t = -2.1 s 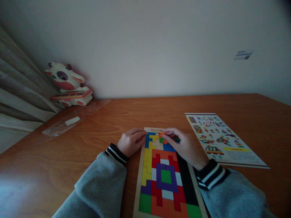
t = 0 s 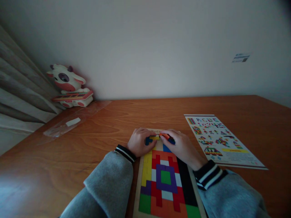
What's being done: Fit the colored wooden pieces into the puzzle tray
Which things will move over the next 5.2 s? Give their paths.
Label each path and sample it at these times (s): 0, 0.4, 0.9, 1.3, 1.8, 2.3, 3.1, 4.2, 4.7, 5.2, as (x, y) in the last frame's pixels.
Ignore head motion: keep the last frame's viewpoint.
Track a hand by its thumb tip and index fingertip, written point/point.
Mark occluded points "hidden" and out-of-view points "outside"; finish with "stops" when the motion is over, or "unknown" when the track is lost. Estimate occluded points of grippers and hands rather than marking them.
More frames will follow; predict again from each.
orange wooden piece: (165, 136) (165, 127) (162, 130) (157, 127) (145, 127) (142, 127) (137, 126) stops
small green notched piece: (163, 135) (164, 133) (162, 137) (154, 130) hidden hidden (133, 126) stops
black wooden bar: hidden (161, 136) (165, 136) (167, 137) (180, 127) stops
blue L-shaped piece: hidden hidden hidden hidden (170, 141) (172, 135) (176, 126) stops
yellow T-shaped piece: (155, 138) (155, 138) (155, 138) (155, 138) (155, 138) (155, 138) (157, 140) (138, 133) (140, 132) (140, 132)
blue L-shaped piece: hidden hidden hidden hidden (177, 143) (177, 143) (177, 143) (177, 140) (189, 131) hidden
left hand: (155, 141)/(157, 135) (166, 139)/(163, 130) (163, 135)/(163, 132) (154, 126)/(154, 125) (144, 126)/(144, 123) (151, 135)/(151, 127) (161, 141)/(161, 138) (144, 131)/(144, 129) (157, 141)/(159, 133) (150, 137)/(155, 134)
right hand: (163, 137)/(160, 134) (168, 129)/(166, 127) (164, 133)/(163, 131) (162, 137)/(161, 134) (179, 125)/(178, 127) (167, 137)/(169, 132) (173, 130)/(177, 123) (172, 141)/(173, 139) (181, 128)/(182, 127) (176, 135)/(177, 134)

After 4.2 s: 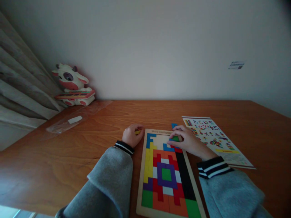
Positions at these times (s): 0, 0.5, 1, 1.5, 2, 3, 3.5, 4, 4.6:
blue L-shaped piece: (175, 140) (186, 132) hidden hidden hidden hidden hidden hidden hidden
green square piece: (176, 138) (176, 138) (176, 139) (177, 137) (178, 136) hidden hidden (184, 132) (184, 132)
red zigzag piece: (177, 150) (177, 150) (177, 150) (177, 150) (177, 150) (179, 149) (179, 146) (175, 140) (176, 145)
left hand: (143, 130)/(144, 128) (155, 140)/(158, 133) (149, 136)/(153, 134) (152, 137)/(154, 134) (164, 165)/(166, 143) (153, 134)/(153, 133) (158, 136)/(156, 135) (157, 137)/(158, 135) (157, 138)/(157, 136)
right hand: (169, 141)/(171, 139) (178, 129)/(179, 128) (174, 135)/(175, 134) (177, 134)/(176, 134) (181, 132)/(177, 132) (172, 141)/(173, 142) (173, 142)/(172, 140) (172, 145)/(171, 140) (172, 144)/(170, 140)

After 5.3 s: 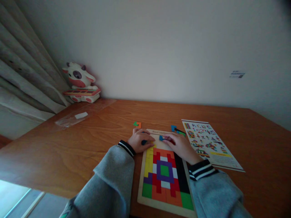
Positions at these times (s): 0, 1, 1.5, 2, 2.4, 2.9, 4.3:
blue L-shaped piece: (162, 138) (166, 132) (155, 137) (153, 132) (156, 134) (156, 132) (144, 122)
red zigzag piece: hidden (171, 143) (169, 142) (166, 141) (164, 141) (156, 128) (143, 124)
yellow T-shaped piece: (152, 146) (152, 146) (152, 146) (152, 146) (152, 146) (152, 146) (166, 137)
left hand: (154, 146)/(155, 142) (155, 147)/(157, 142) (156, 139)/(156, 136) (153, 132)/(152, 133) (156, 135)/(155, 135) (155, 132)/(157, 131) (142, 122)/(141, 120)
right hand: (164, 140)/(162, 137) (169, 132)/(166, 132) (161, 138)/(159, 137) (167, 144)/(169, 145) (165, 144)/(164, 142) (162, 138)/(160, 131) (163, 137)/(165, 136)

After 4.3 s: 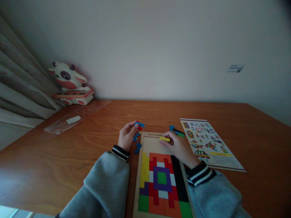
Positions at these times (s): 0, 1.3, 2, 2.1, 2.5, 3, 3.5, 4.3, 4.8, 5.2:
blue L-shaped piece: (140, 125) (130, 126) (135, 133) (135, 133) hidden hidden hidden (136, 136) stops
red zigzag piece: (139, 128) (125, 126) hidden hidden hidden hidden hidden (133, 139) (130, 138) (130, 138)
yellow T-shaped piece: (165, 139) (180, 128) (177, 133) (174, 136) (159, 142) (169, 135) (178, 133) (176, 131) stops
left hand: (138, 125)/(137, 123) (130, 128)/(128, 126) (138, 134)/(139, 132) (138, 133)/(138, 130) (154, 149)/(155, 140) (146, 141)/(148, 135) (135, 133)/(139, 129) (137, 142)/(138, 132) (136, 140)/(138, 134) (137, 140)/(139, 133)
right hand: (161, 140)/(163, 139) (178, 131)/(178, 130) (181, 132)/(179, 130) (178, 134)/(176, 132) (163, 145)/(163, 143) (174, 135)/(172, 130) (178, 136)/(179, 133) (180, 136)/(180, 132) (178, 135)/(179, 133) (176, 135)/(175, 134)

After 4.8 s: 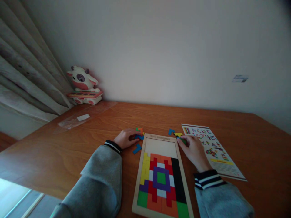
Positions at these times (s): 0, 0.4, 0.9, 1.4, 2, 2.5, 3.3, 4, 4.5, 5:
green square piece: (184, 141) (184, 141) (184, 141) (184, 141) (184, 141) (184, 141) (184, 141) (182, 141) (180, 139) (163, 145)
blue L-shaped piece: (139, 137) (139, 136) (140, 133) (141, 132) (144, 130) (144, 130) (149, 135) (147, 136) (148, 137) (149, 134)
red zigzag piece: (133, 137) (133, 137) (136, 135) (151, 140) (152, 146) (147, 152) stops
left hand: (139, 140)/(141, 134) (140, 140)/(142, 133) (139, 136)/(142, 133) (151, 143)/(153, 140) (143, 130)/(143, 130) (144, 130)/(144, 131) (148, 135)/(149, 133) (145, 135)/(145, 131) (145, 136)/(147, 132) (144, 137)/(147, 135)
right hand: (179, 139)/(181, 138) (177, 138)/(176, 137) (177, 138)/(175, 137) (167, 143)/(165, 140) (154, 142)/(153, 137) (146, 148)/(145, 146) (158, 138)/(157, 139) (181, 144)/(183, 141) (181, 140)/(183, 140) (165, 144)/(163, 142)

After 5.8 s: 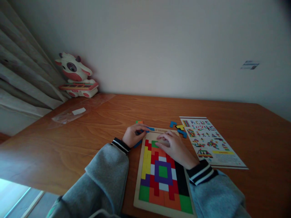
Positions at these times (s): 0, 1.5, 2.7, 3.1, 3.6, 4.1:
orange wooden piece: (141, 122) hidden (155, 133) (152, 133) stops
green square piece: (155, 144) (155, 144) (155, 144) (155, 144) (155, 144) (161, 142)
blue L-shaped piece: (151, 129) (160, 133) (165, 136) stops
left hand: (147, 132)/(150, 130) (146, 131)/(148, 124) (152, 140)/(152, 134) (150, 135)/(150, 131) (150, 137)/(155, 135) (153, 137)/(152, 131)
right hand: (157, 144)/(159, 141) (163, 136)/(160, 134) (169, 134)/(166, 132) (171, 135)/(168, 134) (157, 145)/(156, 142) (158, 143)/(161, 141)

